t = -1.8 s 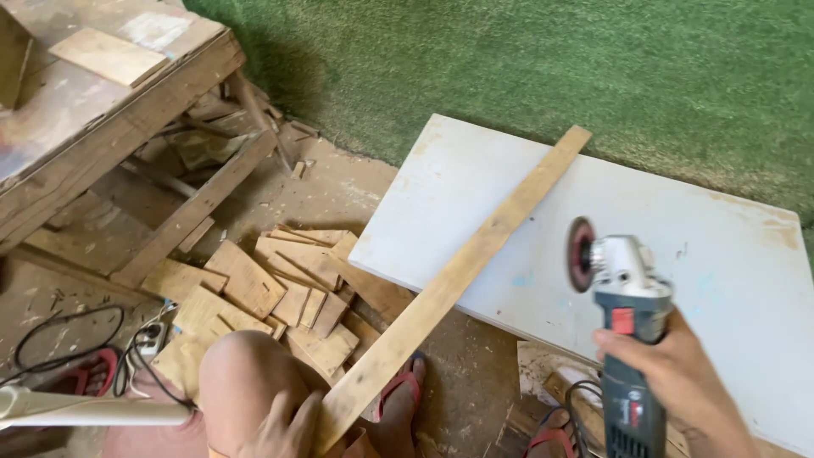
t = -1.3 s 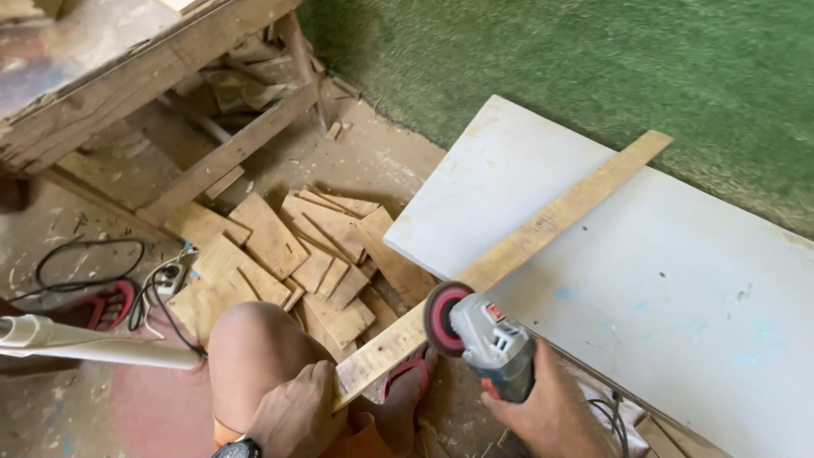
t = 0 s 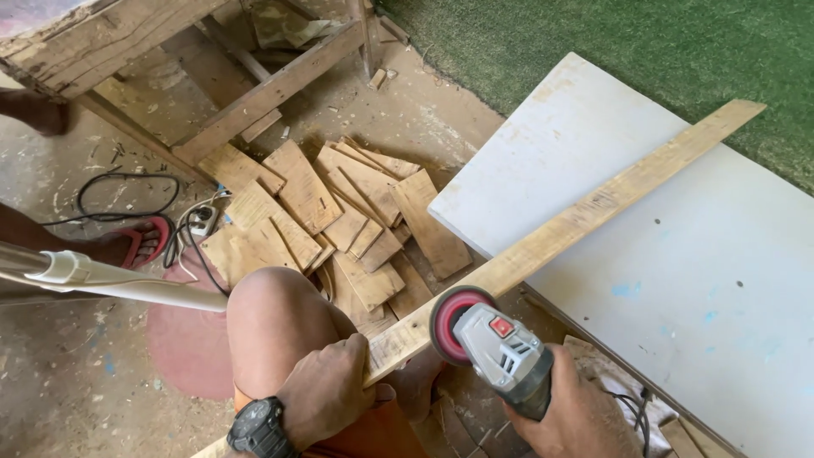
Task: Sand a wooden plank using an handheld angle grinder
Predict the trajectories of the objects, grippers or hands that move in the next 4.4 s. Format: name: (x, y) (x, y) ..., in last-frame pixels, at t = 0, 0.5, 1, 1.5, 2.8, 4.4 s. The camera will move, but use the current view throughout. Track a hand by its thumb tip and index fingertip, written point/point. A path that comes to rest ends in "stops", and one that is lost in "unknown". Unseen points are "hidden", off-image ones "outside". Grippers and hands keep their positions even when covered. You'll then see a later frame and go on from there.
long wooden plank: (515, 265) (521, 261) (529, 250) (520, 265) (524, 264) (552, 238)
angle grinder with red disc: (511, 365) (621, 293) (685, 307) (544, 350) (639, 280) (728, 351)
left hand: (395, 393)/(356, 368) (387, 392)/(353, 366) (371, 370)/(366, 366) (384, 407)/(398, 389) (389, 417)/(384, 413) (463, 354)/(432, 313)
right hand: (503, 406)/(541, 358) (586, 321)/(643, 283) (646, 313)/(685, 295) (521, 391)/(569, 360) (605, 307)/(658, 283) (686, 357)/(706, 334)

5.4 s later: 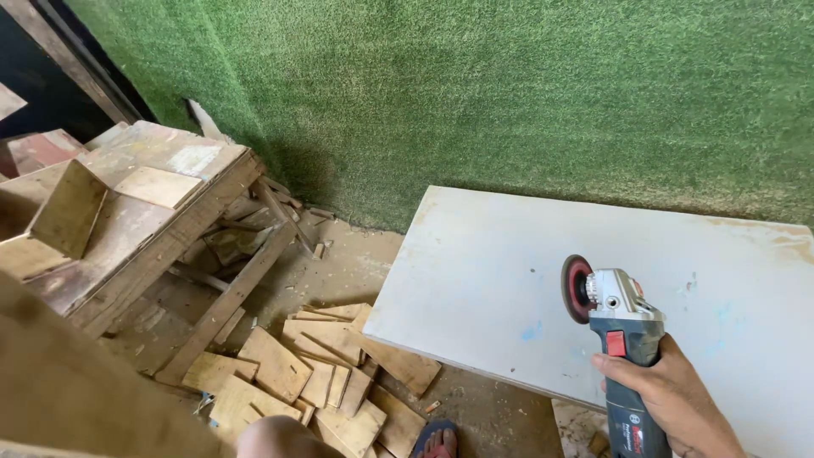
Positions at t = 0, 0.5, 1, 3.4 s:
long wooden plank: (300, 328) (140, 337) (267, 440) (298, 457)
angle grinder with red disc: (626, 336) (612, 349) (514, 384) (523, 340)
right hand: (596, 353)/(607, 338) (581, 367)/(596, 349) (494, 429)/(518, 372) (506, 362)/(537, 339)

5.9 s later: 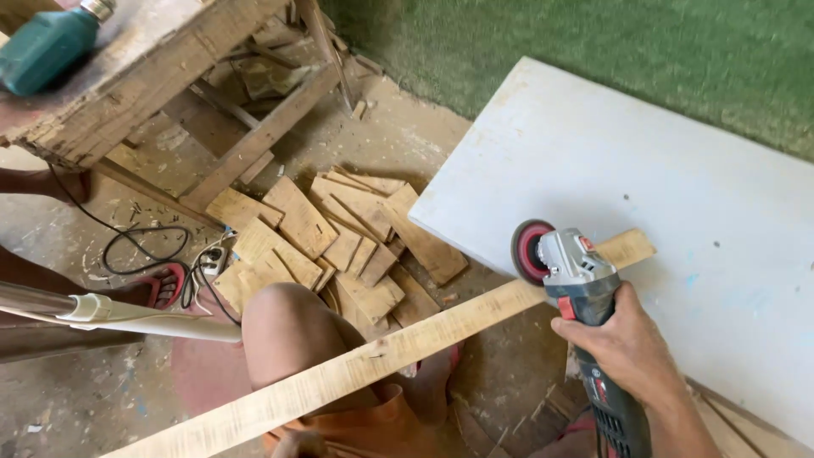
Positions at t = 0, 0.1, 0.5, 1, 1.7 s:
long wooden plank: hidden (364, 371) (373, 370) (423, 354) (430, 320)
angle grinder with red disc: (585, 303) (588, 303) (598, 301) (623, 299) (532, 326)
right hand: (557, 319)/(594, 292) (559, 319)/(590, 293) (571, 315)/(596, 288) (588, 317)/(613, 282) (516, 375)/(546, 325)

